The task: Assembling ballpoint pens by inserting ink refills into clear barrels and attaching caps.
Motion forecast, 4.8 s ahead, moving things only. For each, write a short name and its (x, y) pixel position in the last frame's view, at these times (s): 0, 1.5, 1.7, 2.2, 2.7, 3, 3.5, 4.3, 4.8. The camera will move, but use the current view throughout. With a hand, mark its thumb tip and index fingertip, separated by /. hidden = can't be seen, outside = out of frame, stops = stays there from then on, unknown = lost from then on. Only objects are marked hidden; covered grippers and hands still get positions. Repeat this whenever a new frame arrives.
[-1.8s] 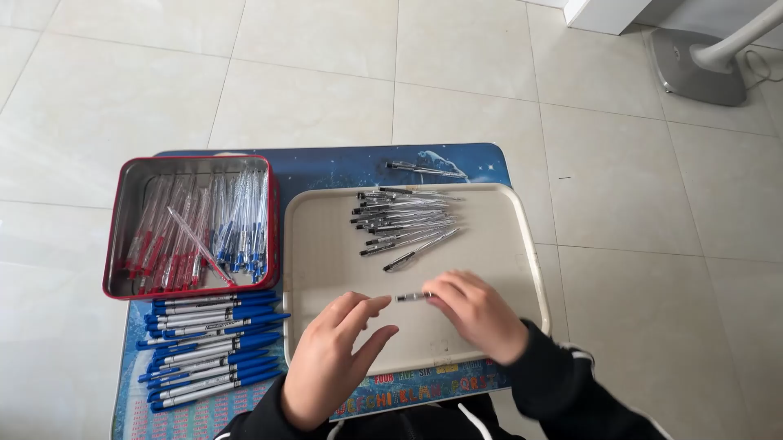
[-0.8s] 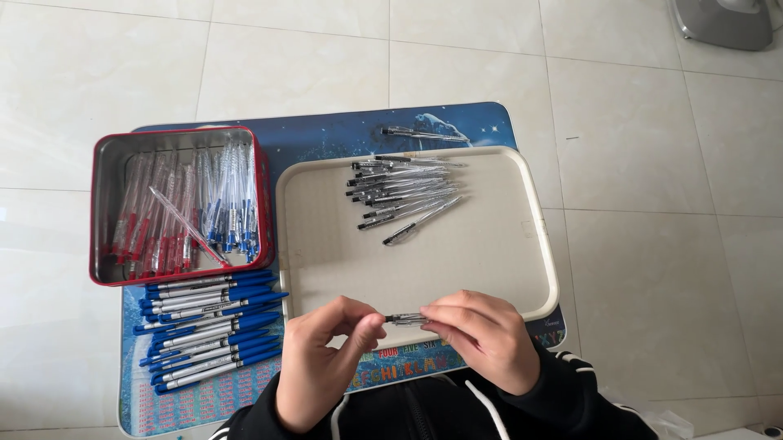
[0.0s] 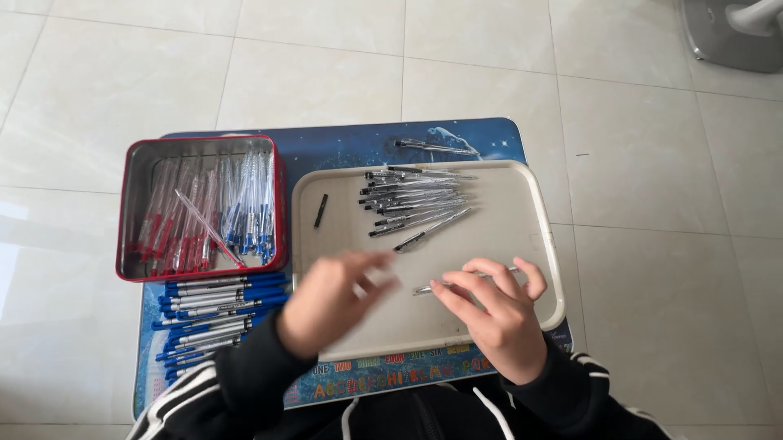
clear pen barrel: (471, 279) (536, 266) stops
clear pen barrel: (433, 230) (433, 230) (420, 250) (415, 324) (433, 329) (467, 308) (490, 281) (481, 284) (523, 280)
black pen cap: hidden hidden hidden hidden hidden (356, 277) (333, 216) stops
thin ink refill: (423, 291) (364, 339) stops
thin ink refill: hidden hidden hidden hidden hidden hidden (456, 285) (405, 306) (376, 316)
left hand: (397, 286)/(395, 259) (359, 306)/(368, 296) (346, 318)/(352, 309) (384, 334)/(386, 321) (385, 338)/(372, 346) (339, 295)/(331, 312) (388, 275)/(382, 254) (391, 307)/(399, 308) (326, 326)/(355, 310)
right hand: (456, 277)/(434, 289) (448, 250)/(439, 232) (441, 240)/(430, 245) (427, 334)/(412, 318) (426, 339)/(416, 325) (455, 318)/(444, 298) (479, 290)/(459, 285) (481, 280)/(476, 258) (509, 273)/(530, 246)

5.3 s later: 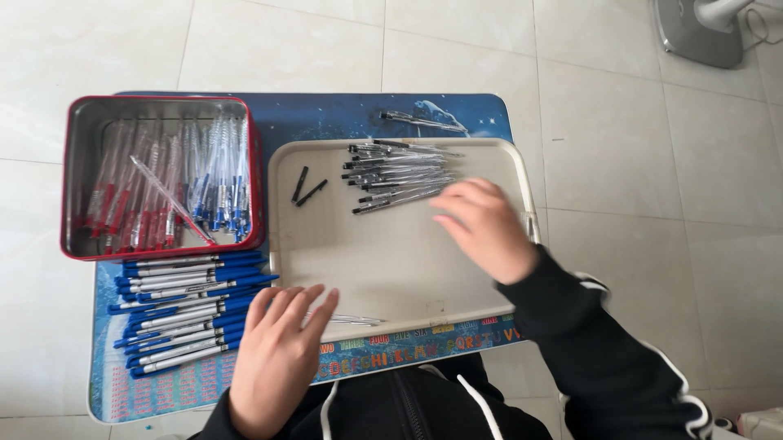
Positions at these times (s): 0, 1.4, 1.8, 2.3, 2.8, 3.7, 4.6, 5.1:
clear pen barrel: (400, 200) (423, 297) (442, 275) (444, 256) (485, 264) hidden (490, 247) (490, 247)
clear pen barrel: hidden (405, 190) (405, 190) (405, 190) (405, 190) (390, 197) (417, 323) (435, 294)
black pen cap: hidden (377, 298) (330, 216) (319, 193) stops
thin ink refill: hidden hidden hidden (394, 269) (354, 293) (357, 323) hidden hidden
left hand: (304, 320)/(334, 295) (357, 301)/(359, 306) (321, 239)/(323, 244) (380, 301)/(381, 277) (317, 310)/(327, 308) (343, 312)/(338, 310) (372, 325)/(375, 314) (318, 292)/(317, 283)
right hand: (437, 216)/(431, 203) (432, 298)/(426, 289) (451, 274)/(443, 272) (431, 255)/(415, 266) (482, 268)/(480, 262) (401, 198)/(391, 193) (418, 324)/(390, 314) (432, 300)/(417, 289)

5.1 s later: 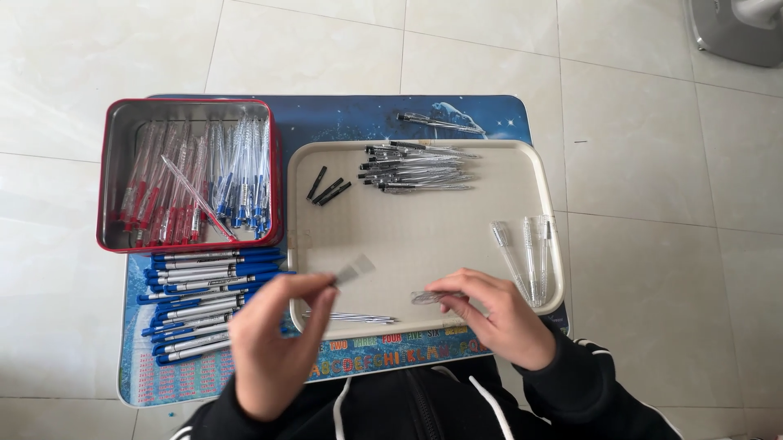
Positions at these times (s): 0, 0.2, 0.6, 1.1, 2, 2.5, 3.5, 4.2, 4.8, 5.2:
clear pen barrel: (447, 297) (454, 280) (468, 268) (487, 269) hidden hidden (494, 260) (494, 260) (494, 260) hidden
clear pen barrel: hidden hidden hidden (425, 190) (409, 210) (412, 228) (422, 299) (455, 282) (477, 281) (493, 255)
black pen cap: (351, 271) (315, 225) (313, 211) stops
black pen cap: hidden hidden hidden hidden hidden hidden (387, 302) (308, 229) stops
thin ink refill: hidden hidden (411, 283) (367, 306) (367, 324) hidden hidden hidden hidden hidden
thin ink refill: hidden hidden hidden hidden hidden hidden hidden (403, 295) (367, 303) (366, 315)
left hand: (332, 291)/(331, 283) (317, 253)/(319, 252) (407, 305)/(411, 274) (319, 315)/(349, 301) (361, 312)/(354, 305) (366, 305)/(359, 297) (370, 304)/(365, 318) (341, 263)/(338, 237) (337, 306)/(354, 294) (350, 315)/(353, 314)
right hand: (443, 303)/(428, 292) (455, 283)/(443, 274) (440, 271)/(425, 277) (483, 270)/(487, 271) (421, 214)/(414, 215) (415, 233)/(410, 227) (431, 302)/(420, 289) (438, 285)/(429, 294) (473, 284)/(473, 274) (479, 264)/(485, 253)

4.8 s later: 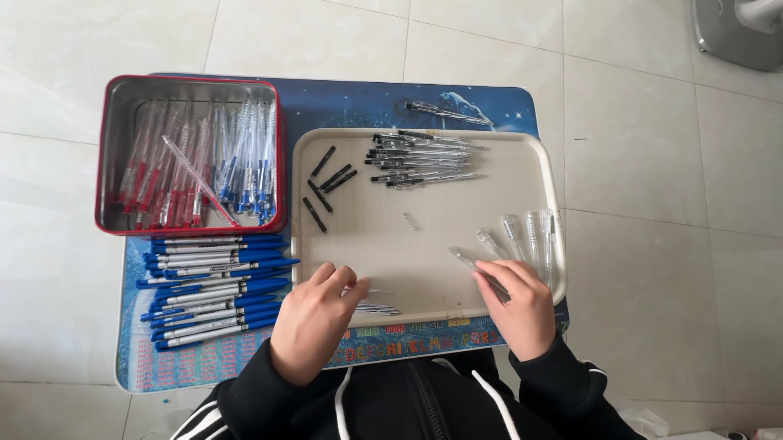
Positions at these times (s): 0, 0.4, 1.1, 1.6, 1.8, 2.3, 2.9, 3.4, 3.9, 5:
clear pen barrel: (481, 273) (499, 246) (506, 258) (506, 258) (506, 258) (506, 258) (506, 258) (506, 258) (506, 258) hidden
clear pen barrel: (445, 114) (445, 114) (445, 114) (445, 114) (442, 111) (484, 320) (482, 422) (462, 333) (472, 300) (487, 257)
black pen cap: hidden hidden hidden hidden hidden hidden hidden (356, 300) (347, 212) (347, 212)
thin ink refill: hidden hidden hidden hidden hidden hidden hidden (408, 293) (411, 283) (366, 300)
small clear plastic piece: (412, 221) (412, 221) (520, 168) hidden hidden hidden hidden hidden hidden hidden
left hand: (340, 293)/(358, 282) (353, 303)/(357, 302) (365, 302)/(358, 294) (366, 307)/(357, 303) (367, 310)/(360, 306) (430, 329)/(434, 314) (429, 391)/(429, 394) (350, 326)/(347, 328) (371, 263)/(375, 245) (321, 310)/(356, 298)
right hand: (477, 275)/(478, 264) (484, 255)/(491, 244) (523, 171)/(524, 175) (444, 118)/(443, 105) (443, 110)/(441, 110) (475, 314)/(476, 298) (479, 394)/(478, 396) (456, 323)/(452, 313) (478, 285)/(444, 292) (486, 256)/(492, 241)

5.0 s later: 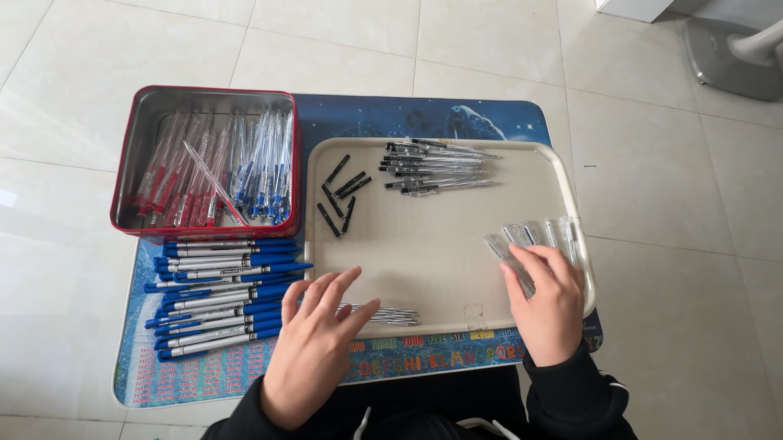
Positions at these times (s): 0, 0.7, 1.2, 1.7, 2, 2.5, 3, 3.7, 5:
clear pen barrel: (509, 262) (527, 267) (527, 267) (527, 267) (527, 267) (527, 267) (527, 267) hidden hidden
clear pen barrel: hidden (455, 152) (448, 147) (513, 307) (506, 324) (514, 301) (536, 299) (548, 267) (535, 263)
clear pen barrel: hidden hidden hidden hidden hidden hidden (454, 192) (454, 192) (470, 221)
black pen cap: hidden hidden hidden hidden hidden (437, 311) (330, 191) (326, 196) hidden
thin ink refill: hidden hidden hidden hidden hidden hidden hidden (408, 297) (441, 318)
left hand: (335, 319)/(372, 306) (358, 196)/(364, 204) (407, 137)/(413, 143) (448, 321)/(441, 307) (432, 346)/(431, 333) (412, 327)/(409, 323) (308, 225)/(325, 220) (344, 293)/(370, 275) (437, 223)/(432, 226)
right hand: (506, 265)/(512, 249) (459, 280)/(455, 275) (461, 281)/(456, 277) (483, 312)/(473, 306) (481, 332)/(472, 319) (502, 302)/(490, 295) (502, 298)/(489, 289) (529, 275)/(541, 292) (469, 295)/(468, 271)

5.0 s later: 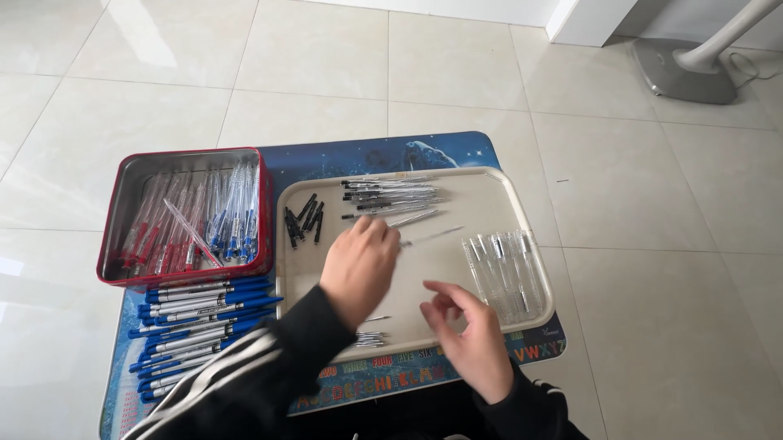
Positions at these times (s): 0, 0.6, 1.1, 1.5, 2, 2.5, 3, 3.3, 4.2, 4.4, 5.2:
clear pen barrel: (418, 240) (437, 324) (448, 300) (457, 304) (481, 280) (446, 276) (455, 270) stops
clear pen with black cap: hidden hidden hidden hidden hidden (398, 228) (398, 228) (398, 228) (389, 241) (419, 309) (432, 331)
black pen cap: hidden hidden (330, 293) (310, 208) (292, 224) hidden hidden hidden hidden hidden hidden
thin ink refill: hidden hidden (404, 307) (397, 314) (405, 296) (350, 307) (360, 338) hidden hidden hidden hidden
left hand: (392, 244)/(389, 248) (382, 353)/(379, 343) (316, 318)/(316, 328) (297, 233)/(301, 237) (356, 311)/(359, 305) (306, 322)/(333, 292) (323, 348)/(352, 319) (354, 240)/(359, 245) (353, 269)/(357, 276) (373, 314)/(364, 326) (370, 361)/(368, 358)
right hand: (423, 307)/(423, 286) (428, 333)/(420, 323) (455, 305)/(448, 291) (442, 309)/(436, 303) (468, 280)/(465, 279) (452, 293)/(457, 273) (454, 280)/(467, 261) (427, 298)/(435, 274) (425, 313)/(424, 301) (428, 320)/(415, 285) (431, 338)/(425, 327)

